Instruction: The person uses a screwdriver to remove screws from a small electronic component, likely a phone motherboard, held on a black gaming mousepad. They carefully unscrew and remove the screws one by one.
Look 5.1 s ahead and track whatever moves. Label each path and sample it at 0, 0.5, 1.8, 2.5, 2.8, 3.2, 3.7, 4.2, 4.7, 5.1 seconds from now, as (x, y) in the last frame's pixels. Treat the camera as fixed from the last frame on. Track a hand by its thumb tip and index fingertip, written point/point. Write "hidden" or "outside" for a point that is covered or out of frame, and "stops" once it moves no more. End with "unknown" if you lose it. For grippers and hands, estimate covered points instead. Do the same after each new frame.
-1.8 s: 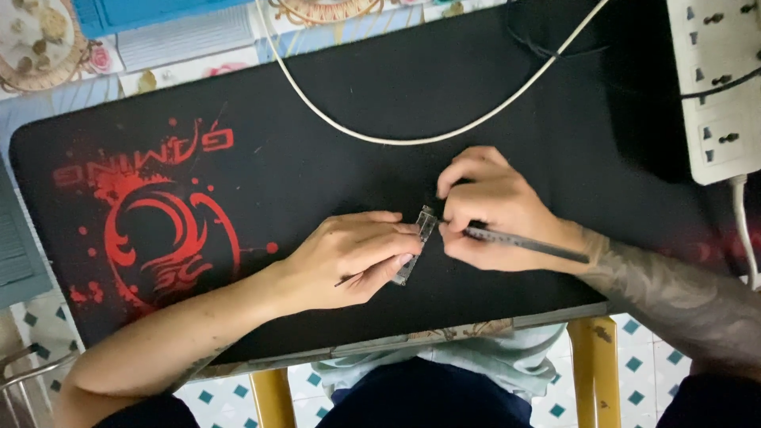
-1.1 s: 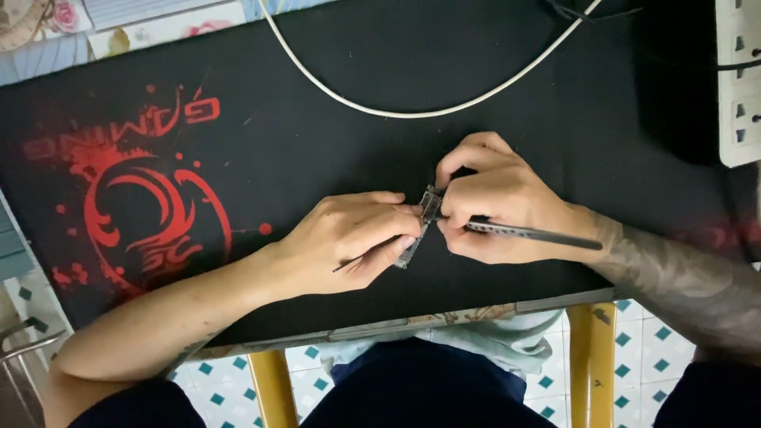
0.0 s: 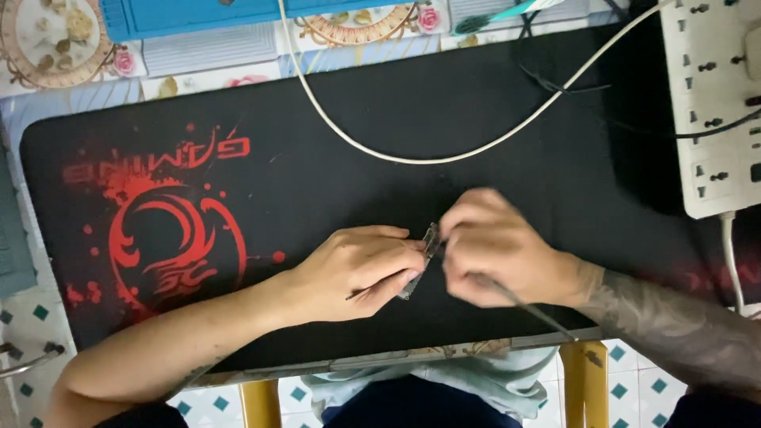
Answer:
small phone motherboard: (421, 260) (421, 259) (422, 255) (426, 242) (424, 245) (427, 242) (431, 240) (430, 259) stops
long perforated metal tweezers: (517, 303) (505, 287) (501, 303) (499, 255) (511, 268) (517, 237) (517, 220) (517, 233) (529, 247) (520, 260)
thin dark pry tool: (359, 292) (359, 290) (358, 292) (372, 279) (366, 282) (349, 271) (355, 287) (361, 293) (353, 277) (346, 283)
left hand: (415, 268)/(423, 272) (415, 268)/(423, 273) (412, 267)/(409, 278) (409, 262)/(418, 264) (411, 262)/(417, 262) (406, 252)/(422, 254) (414, 261)/(428, 257) (415, 271)/(427, 262) (415, 258)/(424, 256) (411, 261)/(425, 261)
right hand: (444, 266)/(469, 286) (444, 260)/(476, 275) (441, 270)/(468, 284) (449, 236)/(466, 253) (455, 232)/(463, 248) (457, 217)/(471, 226) (480, 203)/(461, 194) (462, 235)/(450, 225) (463, 243)/(489, 250) (461, 248)/(481, 260)

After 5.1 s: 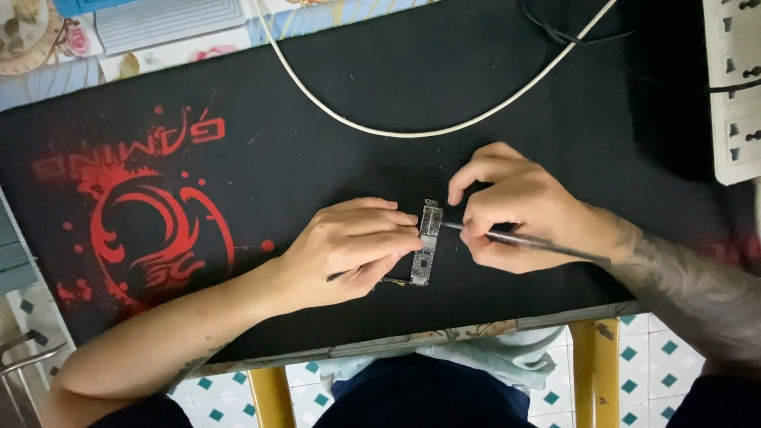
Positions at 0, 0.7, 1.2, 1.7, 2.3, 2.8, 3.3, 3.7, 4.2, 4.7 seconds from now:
long perforated metal tweezers: (527, 243) (528, 241) (527, 252) (530, 246) (536, 248) (543, 245) (531, 256) (512, 281) (507, 282) (518, 292)
right hand: (461, 232)/(483, 243) (460, 235)/(486, 246) (463, 243)/(487, 253) (465, 230)/(492, 245) (465, 237)/(493, 251) (474, 225)/(502, 243) (472, 230)/(484, 253) (468, 246)/(486, 269) stops

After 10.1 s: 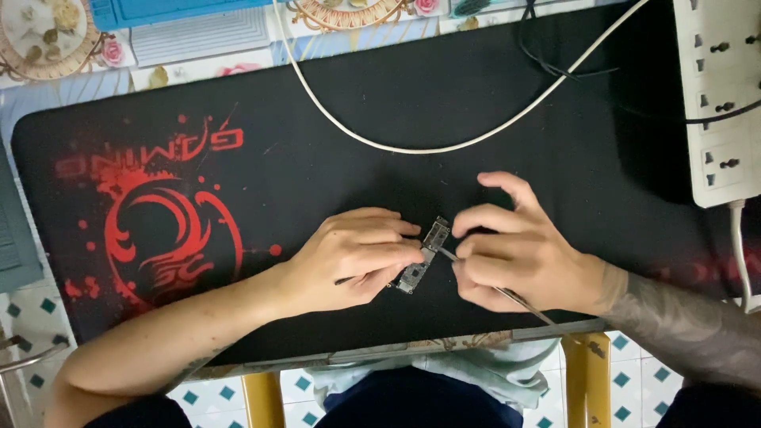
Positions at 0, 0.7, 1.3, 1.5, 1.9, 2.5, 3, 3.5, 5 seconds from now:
thin dark pry tool: (345, 279) (345, 278) (343, 280) (344, 280) (345, 281) (349, 288) (351, 294) stops
right hand: (462, 256)/(489, 279) (462, 248)/(490, 273) (462, 252)/(490, 272) (459, 248)/(489, 268) (460, 257)/(488, 275) (477, 251)/(496, 275) (476, 247)/(495, 271) (475, 255)/(494, 276) (458, 260)/(487, 283)

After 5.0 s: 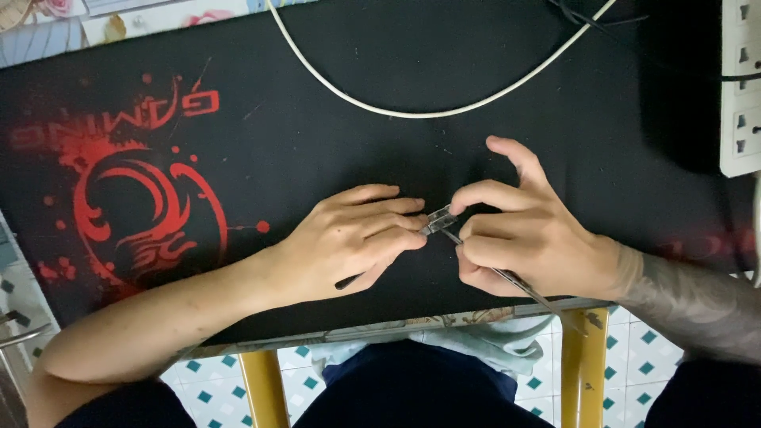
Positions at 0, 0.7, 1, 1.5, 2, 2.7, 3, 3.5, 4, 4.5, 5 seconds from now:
long perforated metal tweezers: (514, 279) (552, 245) (555, 245) (543, 247) (544, 253) (541, 257) (544, 256) (537, 257) (534, 264) (526, 263) (528, 261)
right hand: (462, 239)/(493, 264) (457, 224)/(497, 238) (465, 216)/(509, 236) (454, 226)/(491, 241) (459, 225)/(496, 242) (457, 218)/(490, 241) (464, 214)/(498, 236) (454, 223)/(487, 240) (456, 223)/(482, 240) (449, 230)/(478, 250) (451, 226)/(474, 249)

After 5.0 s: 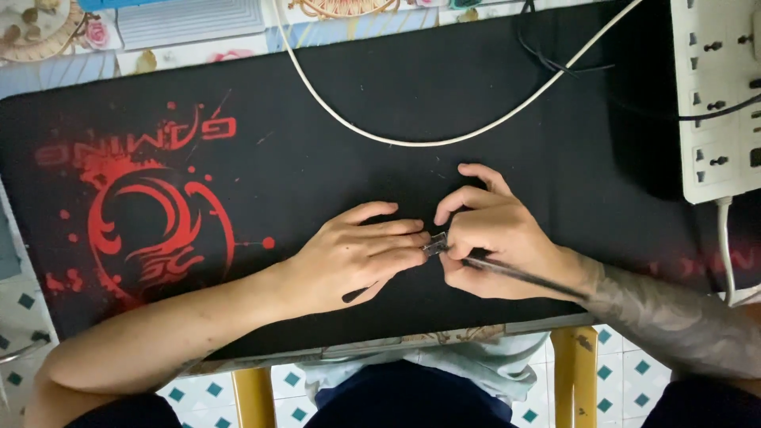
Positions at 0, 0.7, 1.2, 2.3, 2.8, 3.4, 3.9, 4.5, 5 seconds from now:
right hand: (446, 242)/(467, 263) (452, 236)/(478, 255) (444, 234)/(469, 254) (449, 237)/(465, 253) (453, 237)/(467, 253) (458, 232)/(469, 249) (452, 239)/(469, 252) stops

